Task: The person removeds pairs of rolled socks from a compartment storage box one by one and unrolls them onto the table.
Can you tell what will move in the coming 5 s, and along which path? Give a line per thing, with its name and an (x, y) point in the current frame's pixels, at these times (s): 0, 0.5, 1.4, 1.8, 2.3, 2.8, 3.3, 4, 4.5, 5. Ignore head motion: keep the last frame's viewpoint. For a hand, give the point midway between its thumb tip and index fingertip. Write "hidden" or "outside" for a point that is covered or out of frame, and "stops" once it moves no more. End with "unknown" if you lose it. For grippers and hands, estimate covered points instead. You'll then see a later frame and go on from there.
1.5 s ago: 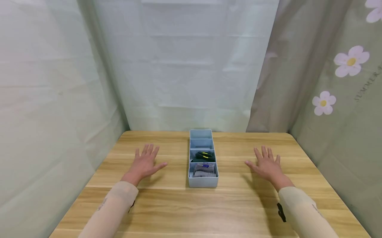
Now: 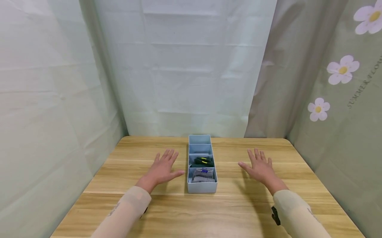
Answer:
left hand: (174, 162) (179, 165) (185, 171) (185, 172) unknown

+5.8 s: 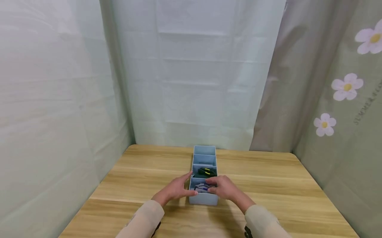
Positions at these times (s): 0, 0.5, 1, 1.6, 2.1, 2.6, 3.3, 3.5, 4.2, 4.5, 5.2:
grey socks with blue trim: (203, 188) (204, 188) (204, 189) (204, 189) (204, 189) (203, 188) (204, 186) (204, 185) (206, 172) (210, 165) (210, 160)
right hand: (200, 186) (199, 188) (199, 190) (198, 190) (198, 190) (198, 188) (200, 183) (200, 181) (206, 167) (211, 161) (209, 161)

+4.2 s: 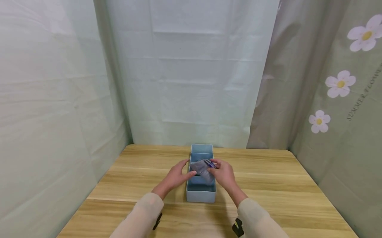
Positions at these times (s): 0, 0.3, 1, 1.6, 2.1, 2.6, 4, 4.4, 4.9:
grey socks with blue trim: (203, 170) (206, 163) (207, 159) (204, 161) (212, 167) (219, 168) (241, 177) (243, 186) (243, 194)
left hand: (186, 166) (189, 166) (199, 160) (197, 159) (204, 164) (208, 164) (216, 166) (221, 170) (228, 182)
right hand: (203, 166) (207, 159) (206, 159) (209, 155) (208, 158) (216, 161) (240, 169) (241, 178) (241, 187)

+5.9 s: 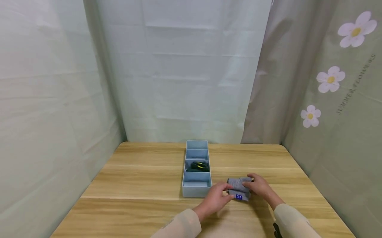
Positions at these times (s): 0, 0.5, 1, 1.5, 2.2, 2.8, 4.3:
left hand: (227, 193) (228, 195) (226, 197) (226, 201) stops
right hand: (239, 180) (237, 180) (234, 180) (232, 184) (232, 179) (232, 178) (231, 172)

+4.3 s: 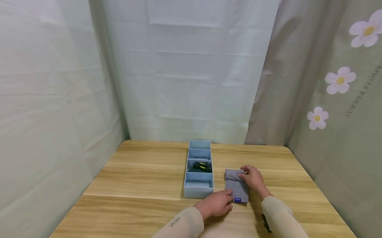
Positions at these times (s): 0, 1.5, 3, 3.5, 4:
right hand: (234, 173) (232, 171) (229, 170) stops

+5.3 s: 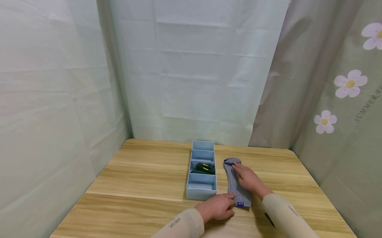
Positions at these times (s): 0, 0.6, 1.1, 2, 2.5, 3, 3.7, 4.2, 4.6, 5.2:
grey socks with blue trim: (236, 184) (236, 183) (237, 183) (246, 188) (250, 192) (250, 193) (255, 196) (254, 196) (251, 196) (249, 194)
left hand: (229, 209) (229, 210) (230, 211) (234, 213) (233, 210) (239, 214) (233, 204) (233, 196) (230, 195) (225, 187)
right hand: (229, 170) (225, 166) (227, 170) (245, 181) (252, 184) (253, 182) (266, 197) (267, 195) (263, 198) (260, 203)

